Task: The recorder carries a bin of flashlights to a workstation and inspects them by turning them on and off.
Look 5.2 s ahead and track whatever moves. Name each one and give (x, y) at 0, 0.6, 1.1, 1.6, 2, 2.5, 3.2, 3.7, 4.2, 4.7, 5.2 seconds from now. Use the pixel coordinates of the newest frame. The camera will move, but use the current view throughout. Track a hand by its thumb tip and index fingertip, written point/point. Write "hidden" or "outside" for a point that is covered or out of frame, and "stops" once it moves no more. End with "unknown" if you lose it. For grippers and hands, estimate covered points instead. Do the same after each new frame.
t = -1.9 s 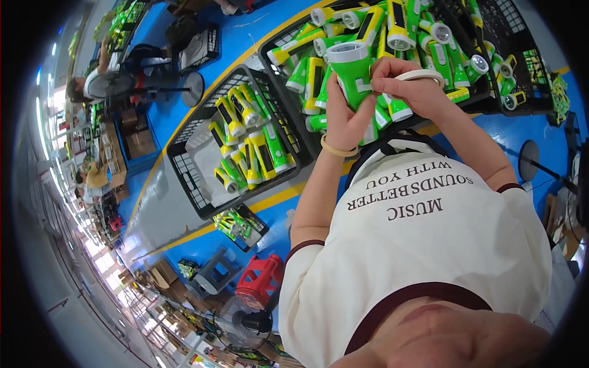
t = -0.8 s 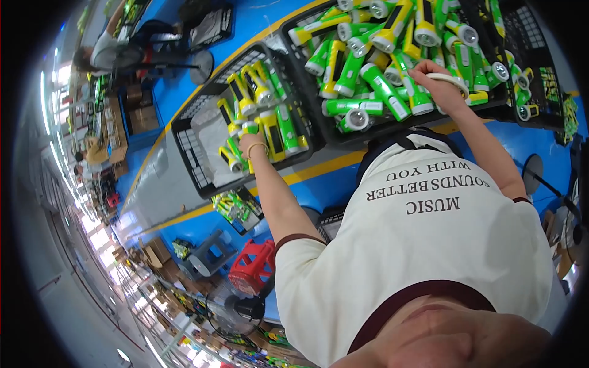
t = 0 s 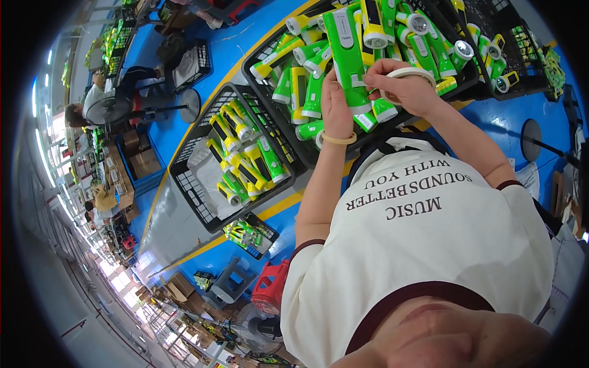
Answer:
white tape roll: (410, 81) (366, 106) (334, 115) (395, 94) (421, 88) (374, 91) (338, 123) (321, 121) (399, 93) (396, 78) (348, 105)
green and yellow flashlight: (350, 63) (306, 105) (248, 166) (227, 139) stops
green and yellow flashlight: (319, 61) (319, 61) (319, 61) (320, 63) (320, 54) (309, 96) (269, 138) (219, 185) hidden hidden hidden
green and yellow flashlight: (311, 51) (311, 51) (311, 51) (311, 51) (311, 51) (311, 51) (311, 51) (311, 51) (318, 55) (320, 63) (288, 107)
left hand: (335, 81)/(343, 67) (310, 126)/(310, 108) (244, 165)/(250, 162) (319, 80)/(304, 68) (318, 71)/(321, 63) (319, 119)/(315, 93) (293, 146)/(286, 127) (241, 169)/(235, 172) (308, 67)/(303, 59) (320, 80)/(322, 74) (297, 125)/(295, 112)
right hand: (372, 76)/(371, 81) (323, 122)/(337, 112) (301, 126)/(312, 126) (360, 95)/(367, 100) (392, 85)/(392, 89) (344, 108)/(349, 113) (297, 138)/(312, 129) (291, 131)/(300, 129) (366, 93)/(373, 95) (364, 83)/(365, 88) (311, 124)/(322, 119)

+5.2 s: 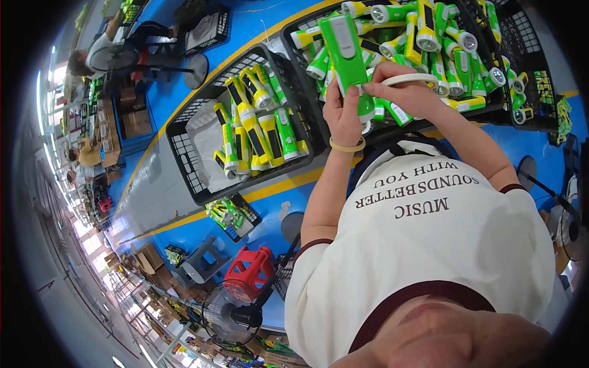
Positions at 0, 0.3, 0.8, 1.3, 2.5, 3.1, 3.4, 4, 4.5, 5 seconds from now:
white tape roll: (410, 81) (368, 84) (346, 66) (432, 79) (431, 66) (340, 86) (370, 70) (437, 78) (423, 69) (377, 76)
green and yellow flashlight: (348, 64) (311, 90) (215, 108) (227, 111) (227, 111) (227, 111) hidden hidden hidden hidden
green and yellow flashlight: (310, 35) (310, 35) (310, 35) (323, 27) (368, 60) (278, 101) (212, 116) (226, 107) stops
green and yellow flashlight: (319, 63) (319, 63) (319, 63) (319, 63) (319, 63) (319, 63) (319, 63) (330, 53) (368, 55) (323, 93)
left hand: (352, 86)/(349, 74) (322, 106)/(317, 98) (224, 104)/(229, 105) (310, 34)/(308, 26) (371, 81)/(363, 65) (291, 109)/(290, 104) (224, 112)/(222, 119) (332, 69)/(322, 65) (347, 80)/(358, 64) (337, 109)/(326, 94)
right hand: (368, 89)/(377, 88) (330, 101)/(340, 97) (311, 69)/(319, 69) (396, 68)/(400, 70) (389, 82)/(397, 84) (307, 102)/(318, 100) (335, 76)/(344, 79) (403, 73)/(407, 79) (388, 77)/(391, 83) (339, 100)/(353, 103)

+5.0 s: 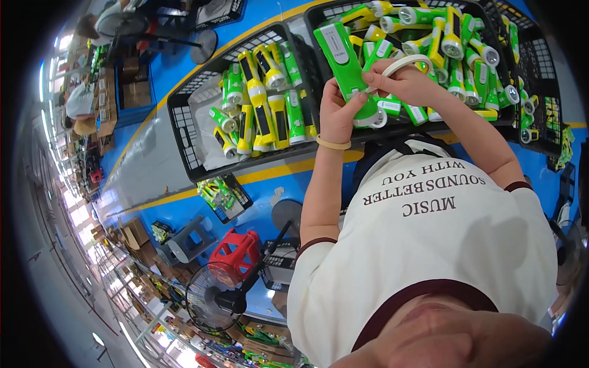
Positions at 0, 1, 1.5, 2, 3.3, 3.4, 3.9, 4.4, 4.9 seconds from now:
white tape roll: (406, 66) (434, 89) (445, 71) (466, 70) (435, 82) (439, 86) (463, 82) (449, 75) (400, 69)
green and yellow flashlight: hidden (353, 48) (387, 48) (394, 52) (233, 79) stops
green and yellow flashlight: (372, 66) (372, 66) (372, 66) (372, 66) (372, 66) (372, 66) (370, 55) (388, 53) (333, 69)
left hand: (359, 93)/(349, 77) (352, 61)/(344, 55) (381, 59)/(378, 45) (398, 69)/(404, 53) (241, 76)/(232, 76) (292, 52)/(285, 49) (366, 71)/(355, 62) (371, 62)/(383, 51) (340, 78)/(337, 67)
right hand: (364, 83)/(377, 89) (395, 79)/(401, 82) (427, 59)/(423, 65) (432, 69)/(432, 76) (397, 70)/(403, 74) (406, 73)/(409, 77) (431, 68)/(432, 73) (407, 71)/(411, 77) (355, 74)/(367, 69)

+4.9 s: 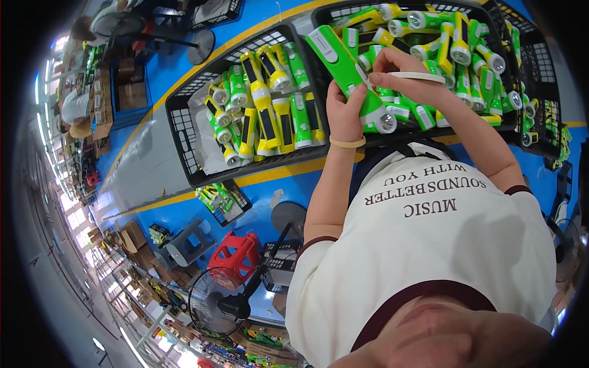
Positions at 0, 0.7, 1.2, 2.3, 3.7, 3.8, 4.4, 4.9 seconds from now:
white tape roll: (416, 77) (435, 78) (476, 93) (404, 87) (491, 94) (492, 97) (494, 99) (458, 88)
green and yellow flashlight: (351, 41) (351, 41) (361, 37) (329, 78) hidden hidden hidden hidden
green and yellow flashlight: (379, 106) (379, 106) (379, 106) hidden (365, 70) (366, 68) (355, 56) (395, 86)
left hand: (356, 84)/(351, 73) (287, 58)/(272, 56) (365, 59)/(350, 49) (345, 92)/(334, 81) (367, 96)/(364, 86) (364, 85)/(359, 79) (376, 66)/(356, 57) (403, 90)/(387, 59)
right hand: (372, 81)/(382, 76) (400, 66)/(406, 72) (448, 77)/(448, 81) (360, 93)/(369, 90) (465, 78)/(465, 81) (464, 80)/(464, 83) (468, 81)/(463, 85) (412, 86)/(414, 88)

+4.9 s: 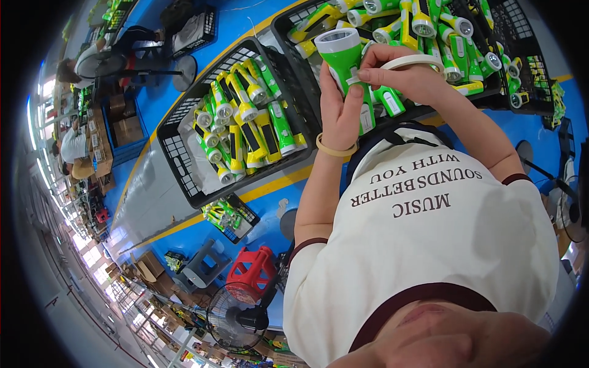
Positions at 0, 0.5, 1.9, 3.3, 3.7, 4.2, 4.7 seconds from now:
white tape roll: (413, 64) (358, 84) (346, 85) (418, 77) (378, 89) (413, 70) (455, 68)
green and yellow flashlight: (350, 81) (317, 102) (307, 114) hidden hidden hidden hidden
green and yellow flashlight: (354, 114) (354, 114) (354, 114) (363, 101) (325, 125) hidden hidden
green and yellow flashlight: (368, 94) (368, 94) (368, 94) (368, 94) (368, 94) (368, 94) (336, 88)
left hand: (356, 83)/(336, 56) (298, 101)/(302, 85) (290, 103)/(297, 100) (350, 87)/(354, 68) (326, 107)/(323, 99) (297, 97)/(282, 95) (360, 88)/(349, 70)
right hand: (362, 76)/(367, 78) (313, 98)/(328, 93) (305, 103)/(315, 98) (375, 91)/(382, 91) (338, 103)/(348, 97) (374, 65)/(381, 68) (425, 56)/(422, 62)

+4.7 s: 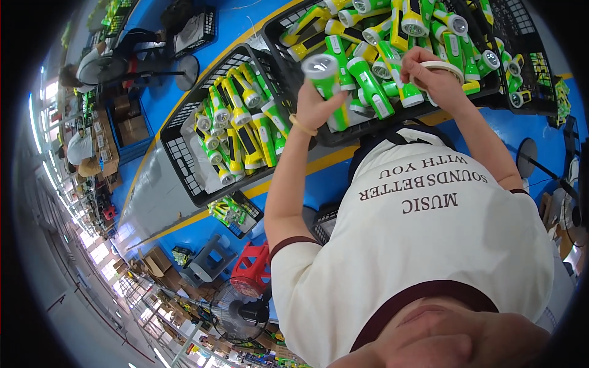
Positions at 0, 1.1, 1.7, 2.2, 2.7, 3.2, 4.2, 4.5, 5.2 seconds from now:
white tape roll: (441, 73) (345, 98) (377, 78) (447, 81) (413, 79) (372, 94) (430, 70) (435, 76) (437, 79)
green and yellow flashlight: (329, 90) (283, 138) (226, 150) (235, 155) stops
green and yellow flashlight: (339, 60) (339, 60) (339, 60) (336, 56) (338, 76) (284, 113) hidden hidden hidden
green and yellow flashlight: (371, 87) (371, 87) (371, 87) (371, 87) (371, 87) (371, 87) (371, 87) (364, 79) (356, 83)
left hand: (346, 94)/(335, 76) (303, 120)/(294, 110) (229, 137)/(221, 140) (350, 71)/(332, 64) (316, 86)/(331, 70) (295, 120)/(307, 100) (368, 104)/(349, 101) (371, 91)/(375, 93) (352, 70)/(349, 77)
right hand: (408, 62)/(406, 67) (300, 114)/(319, 109) (337, 77)/(344, 80) (417, 61)/(417, 65) (368, 91)/(371, 93) (325, 110)/(337, 96) (397, 60)/(399, 63) (401, 74)/(401, 76) (404, 71)/(404, 75)

